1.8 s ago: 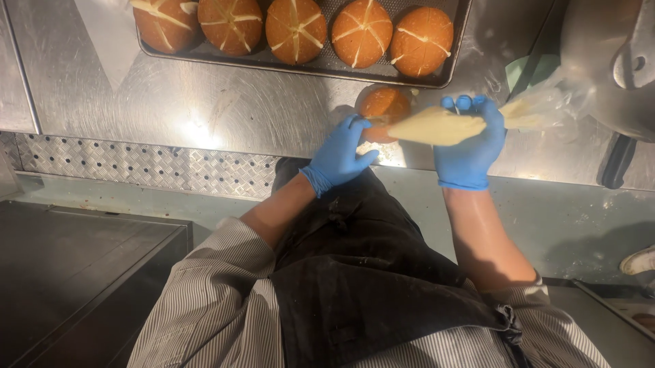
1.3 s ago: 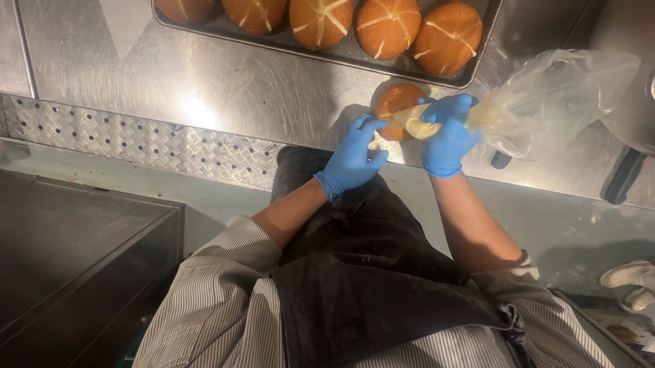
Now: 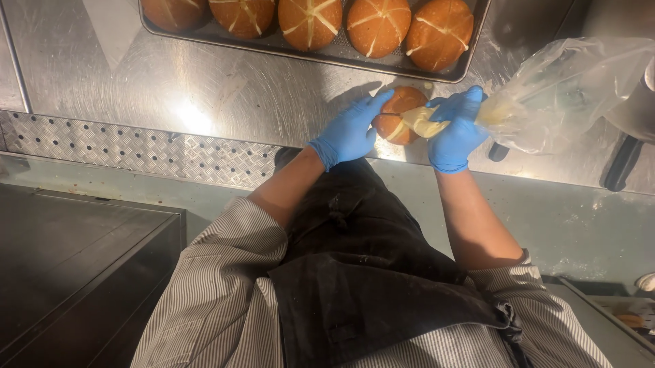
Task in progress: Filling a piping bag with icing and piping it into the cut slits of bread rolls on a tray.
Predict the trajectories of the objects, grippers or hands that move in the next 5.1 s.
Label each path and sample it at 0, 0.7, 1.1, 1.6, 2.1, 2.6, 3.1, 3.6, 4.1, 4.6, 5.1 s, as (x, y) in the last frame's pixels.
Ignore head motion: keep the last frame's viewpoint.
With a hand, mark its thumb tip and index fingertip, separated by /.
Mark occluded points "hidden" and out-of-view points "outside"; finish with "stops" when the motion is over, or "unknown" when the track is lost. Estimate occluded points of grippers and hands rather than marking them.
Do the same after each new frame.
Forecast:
clear piping bag with yellow icing: (481, 114) (482, 110) (476, 108) (488, 108) (487, 118) (472, 119) (490, 116) (491, 120) (476, 123) (498, 128) (492, 140)
round scored bread roll: (400, 114) (403, 115) (405, 115) (406, 114) (409, 120) (404, 120) (409, 119) (411, 122) (412, 123) (416, 127) (399, 132)
left hand: (374, 127)/(389, 92) (377, 147)/(389, 114) (372, 158)/(387, 121) (376, 123)/(397, 92) (378, 142)/(395, 116) (375, 160)/(389, 135) (378, 129)/(401, 101) (383, 142)/(398, 105) (380, 153)/(389, 134) (392, 118)/(412, 101) (364, 143)/(380, 127)
right hand: (474, 92)/(458, 104) (479, 90)/(457, 99) (464, 88)/(442, 98) (482, 85)/(461, 99) (481, 97)/(458, 109) (462, 95)/(439, 110) (487, 92)/(468, 107) (486, 97)/(464, 109) (467, 99)/(441, 113) (542, 98)/(512, 117) (533, 117)/(506, 108)

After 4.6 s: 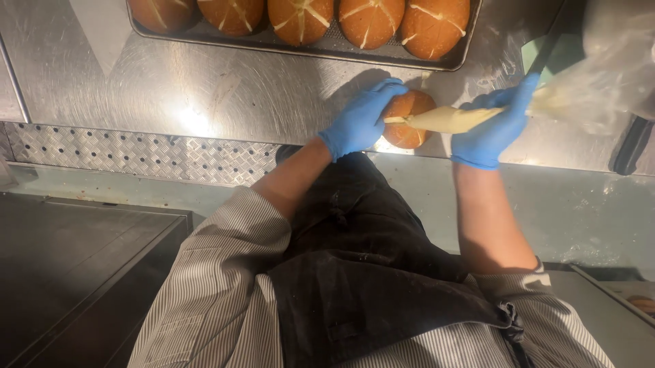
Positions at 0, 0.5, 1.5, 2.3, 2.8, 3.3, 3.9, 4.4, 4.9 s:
clear piping bag with yellow icing: (493, 114) (487, 128) (461, 120) (477, 130) (477, 135) (456, 137) (497, 156) (533, 200) (526, 207)
round scored bread roll: (408, 119) (387, 126) (400, 121) (399, 129) (390, 129) (389, 133) (388, 138) (386, 127) (342, 42)
left hand: (384, 111)/(403, 91) (357, 138)/(372, 120) (368, 149)/(372, 119) (375, 122)/(392, 109) (367, 118)/(394, 101) (368, 125)/(386, 101) (368, 147)/(378, 134) (395, 142)/(393, 121) (321, 47)/(328, 40)
right hand: (538, 80)/(507, 102) (528, 101)/(500, 93) (445, 95)/(424, 116) (457, 107)/(446, 126) (461, 112)/(448, 129) (451, 110)/(424, 129) (529, 135)/(498, 145) (576, 191)/(547, 204) (558, 192)/(531, 212)

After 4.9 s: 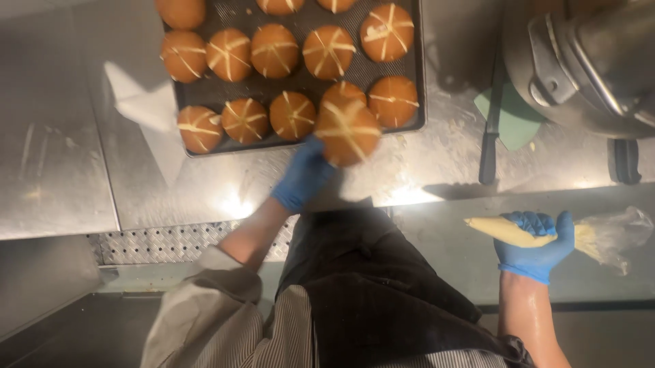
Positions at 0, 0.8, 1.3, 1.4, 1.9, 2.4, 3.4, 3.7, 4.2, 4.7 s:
clear piping bag with yellow icing: (542, 235) (468, 210) (472, 181) (491, 168) (517, 174) (598, 192) (532, 169) (532, 170) (510, 159) (503, 161)
round scored bread roll: (347, 132) (251, 13) (220, 26) (220, 26) (220, 26) hidden hidden hidden hidden hidden
round scored bread roll: (181, 9) (181, 9) outside outside (339, 146) (441, 168) (446, 166) (449, 170) (448, 174) (451, 175)
left hand: (320, 146)/(325, 140) outside (176, 25)/outside (162, 22)/outside (344, 171)/(343, 124) (437, 201)/(422, 165) (449, 194)/(431, 164) (444, 200)/(434, 176) (441, 200)/(434, 180) (432, 202)/(434, 191)
right hand: (567, 215)/(548, 239) (512, 202)/(488, 218) (504, 178)/(487, 189) (511, 167)/(492, 171) (537, 159)/(511, 157) (631, 169)/(606, 180) (539, 150)/(523, 159) (539, 151)/(524, 159) (489, 150)/(479, 157) (486, 148)/(472, 166)

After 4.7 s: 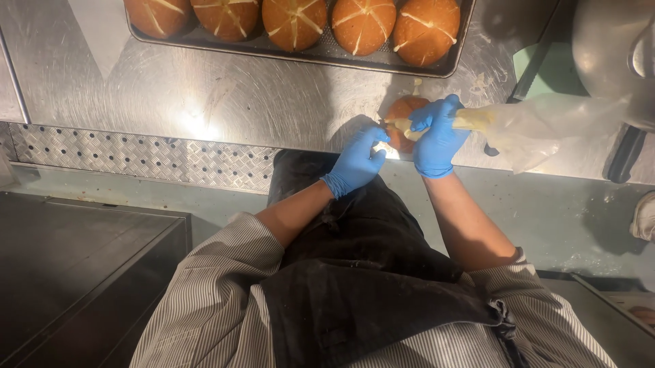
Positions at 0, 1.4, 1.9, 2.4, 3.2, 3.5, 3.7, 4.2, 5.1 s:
clear piping bag with yellow icing: (466, 120) (483, 121) (479, 117) (489, 124) (479, 119) (493, 122) (500, 126) (493, 130) (502, 126)
round scored bread roll: (408, 124) (420, 127) (420, 121) (427, 128) (426, 125) (432, 127) (438, 129) (436, 124) (446, 125)
left hand: (380, 150)/(386, 138) (381, 155)/(400, 133) (378, 137)/(394, 116) (389, 141)/(411, 123) (386, 162)/(400, 133) (396, 130)/(413, 105) (422, 127)/(435, 107) (395, 146)/(418, 113) (404, 122)/(429, 106)
right hand: (453, 99)/(432, 119) (472, 101)/(446, 125) (463, 98)/(440, 122) (471, 107)/(452, 122) (462, 100)/(440, 119) (479, 100)/(454, 120) (488, 105)/(468, 123) (474, 114)/(451, 125) (492, 107)/(474, 122)

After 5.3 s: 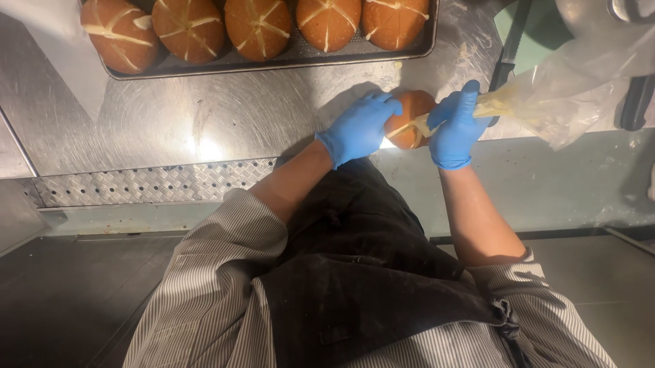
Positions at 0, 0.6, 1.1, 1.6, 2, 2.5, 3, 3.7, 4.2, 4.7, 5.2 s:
clear piping bag with yellow icing: (487, 105) (473, 107) (466, 107) (494, 108) (516, 116) (474, 154) (488, 162) (522, 129) (563, 137) (554, 138) (541, 133)
round scored bread roll: (409, 119) (409, 118) (406, 132) (406, 132) (406, 132) (406, 132) (406, 132) (406, 132) (405, 126) (415, 122) (417, 124)
left hand: (385, 123)/(399, 112) (384, 145)/(396, 98) (374, 136)/(377, 112) (353, 123)/(355, 99) (476, 143)/(542, 47) (572, 189)/(592, 166) (594, 284)/(609, 271) (545, 272)/(608, 275) (373, 125)/(393, 110) (392, 146)/(394, 124) (389, 150)/(400, 124)
right hand: (473, 86)/(454, 107) (456, 89)/(436, 110) (446, 90)/(435, 107) (476, 87)/(461, 103) (497, 102)/(477, 111) (489, 136)/(478, 135) (531, 177)/(463, 141) (576, 102)/(526, 89) (626, 108)/(572, 135) (600, 112)/(565, 130) (582, 106)/(539, 132)

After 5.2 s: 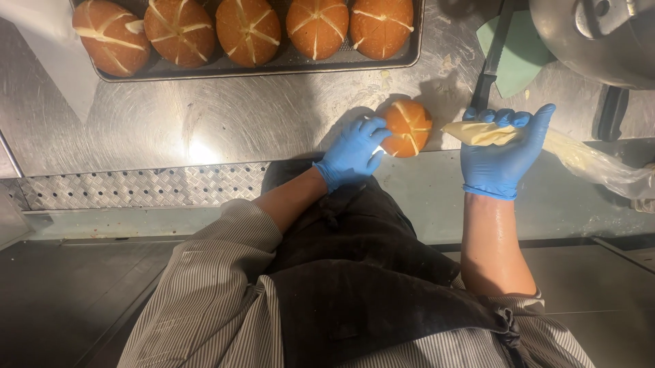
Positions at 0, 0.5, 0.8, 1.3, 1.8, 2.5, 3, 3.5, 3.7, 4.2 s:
clear piping bag with yellow icing: (520, 135) (504, 135) (489, 131) (461, 111) (465, 105) (546, 160) (545, 169) (487, 148) (474, 156) (473, 152)
round scored bread roll: (404, 128) (406, 124) (402, 122) (401, 121) (401, 122) (411, 117) (360, 110) outside outside outside
left hand: (379, 153)/(389, 128) (378, 153)/(387, 126) (383, 156)/(386, 119) (388, 157)/(385, 117) (376, 144)/(377, 128) (402, 136)/(404, 126) (331, 122)/(352, 95) outside outside outside
right hand: (556, 109)/(518, 135) (526, 111)/(499, 131) (493, 106)/(469, 133) (445, 92)/(422, 120) (448, 83)/(433, 108) (585, 134)/(543, 161) (577, 143)/(544, 167) (537, 133)/(508, 155) (524, 149)/(502, 167) (517, 138)/(487, 160)

